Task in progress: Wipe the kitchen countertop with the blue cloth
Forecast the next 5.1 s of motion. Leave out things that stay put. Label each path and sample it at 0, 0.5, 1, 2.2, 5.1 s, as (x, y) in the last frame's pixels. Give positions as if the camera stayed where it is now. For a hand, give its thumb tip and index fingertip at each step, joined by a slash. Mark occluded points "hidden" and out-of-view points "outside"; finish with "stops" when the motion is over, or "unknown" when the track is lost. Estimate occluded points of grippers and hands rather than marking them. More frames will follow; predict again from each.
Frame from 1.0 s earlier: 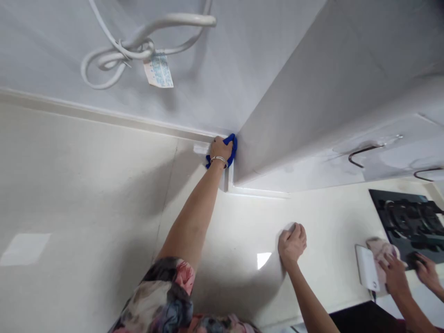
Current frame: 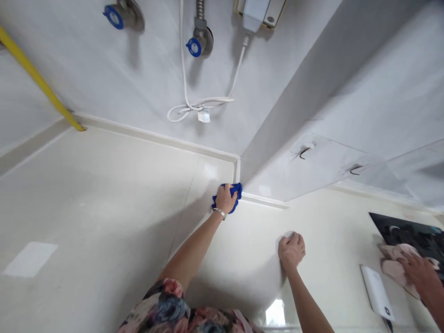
blue cloth: (230, 195) (230, 188) (234, 167) (229, 161) (136, 140)
left hand: (234, 193)/(232, 188) (235, 181)/(232, 180) (237, 160)/(233, 160) (228, 154)/(225, 156) (131, 134)/(128, 134)

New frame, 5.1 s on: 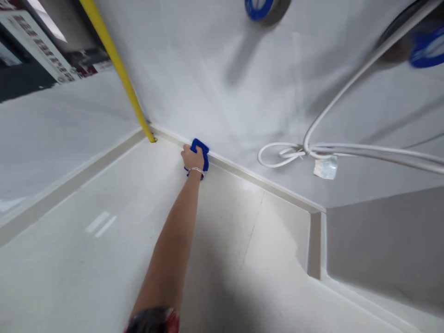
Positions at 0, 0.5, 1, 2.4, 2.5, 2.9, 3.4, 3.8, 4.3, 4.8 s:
blue cloth: (199, 154) (242, 178) (279, 196) (284, 252) (286, 252) (283, 244) (288, 226) (284, 240) (284, 234) (289, 205)
left hand: (196, 147)/(193, 146) (241, 168)/(237, 168) (284, 187)/(279, 185) (308, 265)/(316, 261) (307, 268)/(314, 261) (307, 250)/(313, 243) (312, 234)/(317, 228) (309, 260)/(314, 255) (312, 246)/(316, 243) (314, 212)/(317, 208)

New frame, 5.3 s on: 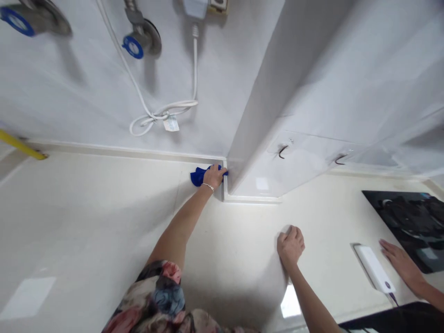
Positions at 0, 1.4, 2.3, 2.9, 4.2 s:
blue cloth: (203, 175) (248, 243) (273, 218) (270, 219) (274, 218)
left hand: (220, 175)/(225, 173) (234, 227)/(234, 218) (182, 209)/(168, 200) (182, 208)/(168, 200) (178, 208)/(165, 199)
right hand: (285, 234)/(291, 226) (270, 234)/(266, 222) (282, 199)/(280, 195) (281, 193)/(278, 188) (280, 189)/(279, 189)

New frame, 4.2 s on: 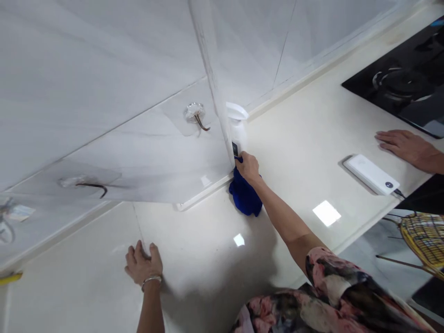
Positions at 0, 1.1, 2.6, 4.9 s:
right hand: (236, 160)/(237, 159) (230, 156)/(237, 158) (236, 165)/(240, 167) unknown

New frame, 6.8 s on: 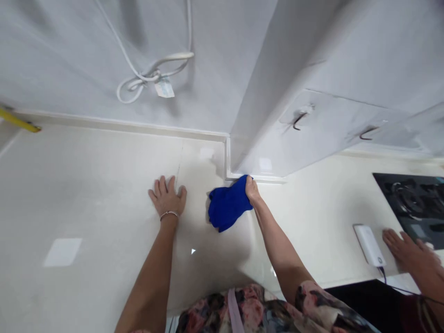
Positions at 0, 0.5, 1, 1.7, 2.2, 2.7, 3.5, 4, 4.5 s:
blue cloth: (229, 204) (220, 205) (220, 204) (228, 199) (228, 199) (236, 202) (233, 203) (233, 203) (247, 210)
right hand: (247, 174)/(240, 178) (230, 179)/(227, 174) (243, 175)/(236, 177) (239, 175)/(234, 185) (245, 174)/(238, 179) (258, 188)/(254, 187) (245, 185)/(245, 175) (244, 183)/(246, 175) (235, 188)/(234, 193)

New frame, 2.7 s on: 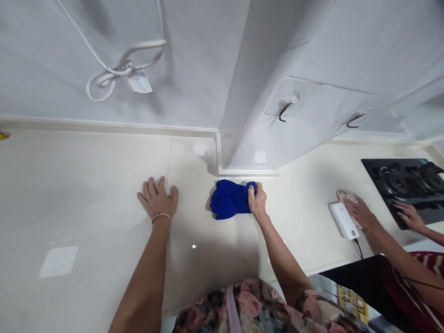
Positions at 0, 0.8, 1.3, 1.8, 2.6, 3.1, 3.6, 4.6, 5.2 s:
blue cloth: (232, 199) (228, 199) (228, 199) (245, 205) stops
right hand: (252, 184)/(248, 183) (238, 181)/(238, 171) (237, 179)/(239, 171) (228, 186)/(228, 190) (237, 175)/(235, 171) (247, 175)/(249, 178) (253, 183)/(251, 187) (258, 190)/(257, 192) (264, 210)/(266, 195)

